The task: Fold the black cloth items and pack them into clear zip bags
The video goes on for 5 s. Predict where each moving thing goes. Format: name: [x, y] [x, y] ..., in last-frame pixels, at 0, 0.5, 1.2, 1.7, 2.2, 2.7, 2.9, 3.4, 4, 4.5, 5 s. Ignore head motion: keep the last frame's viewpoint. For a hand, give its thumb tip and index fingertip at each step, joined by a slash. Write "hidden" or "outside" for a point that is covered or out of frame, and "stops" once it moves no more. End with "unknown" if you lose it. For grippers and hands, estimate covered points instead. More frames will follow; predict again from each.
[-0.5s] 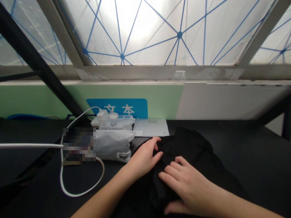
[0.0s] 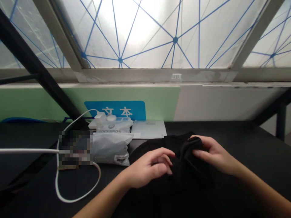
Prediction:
black cloth garment: [189, 162] [183, 157] [182, 159] [184, 158] [182, 165] [178, 160] [181, 162] [182, 162] [171, 147] [170, 150] [172, 150]
left hand: [170, 169]/[177, 159] [179, 168]/[167, 142] [176, 167]/[168, 143] [173, 162]/[170, 141] [182, 184]/[179, 158] [171, 158]/[170, 143] [174, 160]/[179, 155] [178, 170]/[178, 150] [168, 146]/[167, 145] [167, 151]/[168, 148] [166, 159]/[168, 161]
right hand: [191, 151]/[190, 154] [181, 141]/[183, 136] [184, 147]/[185, 143] [186, 143]/[184, 144] [194, 171]/[181, 162] [184, 152]/[186, 152] [183, 150]/[186, 155] [189, 172]/[183, 157] [180, 156]/[174, 137] [179, 156]/[174, 146] [175, 161]/[173, 143]

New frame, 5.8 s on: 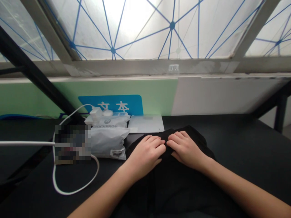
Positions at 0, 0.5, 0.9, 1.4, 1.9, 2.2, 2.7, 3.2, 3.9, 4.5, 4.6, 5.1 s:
black cloth garment: [167, 145] [164, 142] [164, 140] [165, 139] [165, 140] [164, 144] [162, 142] [170, 139] [180, 129] [178, 133] [177, 133] [184, 136]
frosted clear zip bag: [146, 124] [146, 124] [146, 124] [146, 124] [146, 124] [146, 124] [148, 124] [151, 120] [166, 172] [164, 178] [162, 178] [155, 138]
left hand: [161, 157]/[164, 153] [166, 156]/[161, 148] [165, 150]/[162, 142] [162, 147]/[161, 144] [157, 156]/[164, 148] [158, 150]/[164, 146] [142, 132]/[149, 128] [146, 127]/[149, 129] [141, 172]/[148, 182] [174, 164]/[173, 168] [179, 166]/[175, 171] [158, 147]/[159, 150]
right hand: [171, 148]/[168, 148] [169, 146]/[166, 138] [170, 138]/[166, 135] [168, 147]/[164, 145] [169, 146]/[163, 142] [167, 149]/[159, 140] [172, 147]/[162, 140] [177, 148]/[171, 134] [183, 134]/[180, 126] [186, 133]/[177, 125] [186, 133]/[177, 125] [191, 136]/[186, 125]

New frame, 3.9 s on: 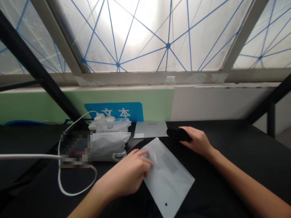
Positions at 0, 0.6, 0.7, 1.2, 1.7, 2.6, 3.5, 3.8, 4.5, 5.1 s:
black cloth garment: [177, 134] [176, 137] [175, 137] [181, 139] [164, 168] [168, 157] [174, 148] [175, 153] [169, 152] [172, 150]
frosted clear zip bag: [165, 174] [163, 181] [161, 181] [155, 143] [157, 138] [162, 136] [172, 133] [174, 137] [168, 141] [165, 138]
left hand: [142, 173]/[148, 182] [172, 166]/[172, 170] [176, 168]/[173, 172] [158, 151]/[158, 154] [158, 148]/[159, 152] [155, 151]/[155, 153] [164, 150]/[163, 158] [165, 150]/[165, 165] [160, 153]/[158, 165] [150, 145]/[147, 148]
right hand: [180, 138]/[178, 131] [183, 137]/[175, 130] [183, 137]/[175, 130] [187, 139]/[182, 129] [170, 167]/[160, 162] [173, 154]/[166, 150] [179, 145]/[174, 142] [177, 145]/[173, 147] [170, 150]/[167, 150] [184, 144]/[181, 145]

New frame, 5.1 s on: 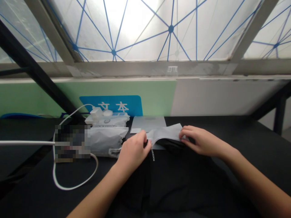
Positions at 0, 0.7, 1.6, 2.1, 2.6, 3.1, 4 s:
black cloth garment: [172, 146] [178, 141] [173, 143] [167, 141] [170, 135] [166, 127] hidden
frosted clear zip bag: [165, 134] [168, 131] [168, 129] [168, 133] [166, 133] [168, 129] [169, 143]
left hand: [148, 140]/[146, 144] [175, 141]/[173, 139] [171, 138]/[169, 138] [164, 139]/[163, 136] [164, 146]/[167, 133] [148, 127]/[149, 131] [156, 147]/[160, 147]
right hand: [185, 140]/[182, 141] [187, 139]/[188, 141] [181, 141]/[185, 145] [179, 143]/[182, 149] [183, 135]/[184, 137] [191, 123]/[190, 126] [167, 156]/[165, 150]

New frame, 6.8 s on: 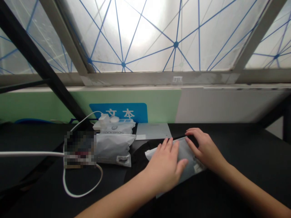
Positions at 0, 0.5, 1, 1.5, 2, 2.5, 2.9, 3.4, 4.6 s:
black cloth garment: [182, 191] [182, 191] [182, 191] [182, 191] [182, 191] [182, 191] [182, 191] [183, 179] [192, 201]
frosted clear zip bag: [180, 162] [170, 167] [169, 166] [171, 161] [118, 124] [120, 128] stops
left hand: [187, 162]/[180, 143] [188, 174]/[184, 149] [154, 151]/[156, 142] [152, 156]/[155, 145] [144, 163]/[148, 156] [148, 150]/[151, 142] [171, 187]/[175, 167] [167, 171]/[171, 159] [148, 195]/[149, 193]
right hand: [187, 139]/[185, 136] [177, 160]/[170, 150] [172, 170]/[171, 149] [185, 170]/[177, 152] [121, 134]/[127, 118] [150, 135]/[147, 125] [182, 161]/[178, 147] [195, 208]/[189, 194] [240, 204]/[235, 195]

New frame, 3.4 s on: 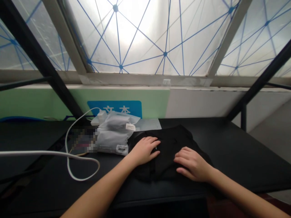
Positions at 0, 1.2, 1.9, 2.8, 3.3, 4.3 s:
black cloth garment: [169, 153] [175, 162] [172, 160] [170, 153] [166, 151] [170, 130]
left hand: [159, 152]/[161, 143] [146, 160]/[146, 162] [165, 153]/[166, 148] [159, 144]/[161, 139] [150, 151]/[163, 148] [165, 146]/[159, 128]
right hand: [177, 169]/[174, 164] [202, 161]/[201, 158] [182, 149]/[180, 144] [175, 153]/[174, 141] [172, 142]/[166, 139] [174, 128]/[170, 127]

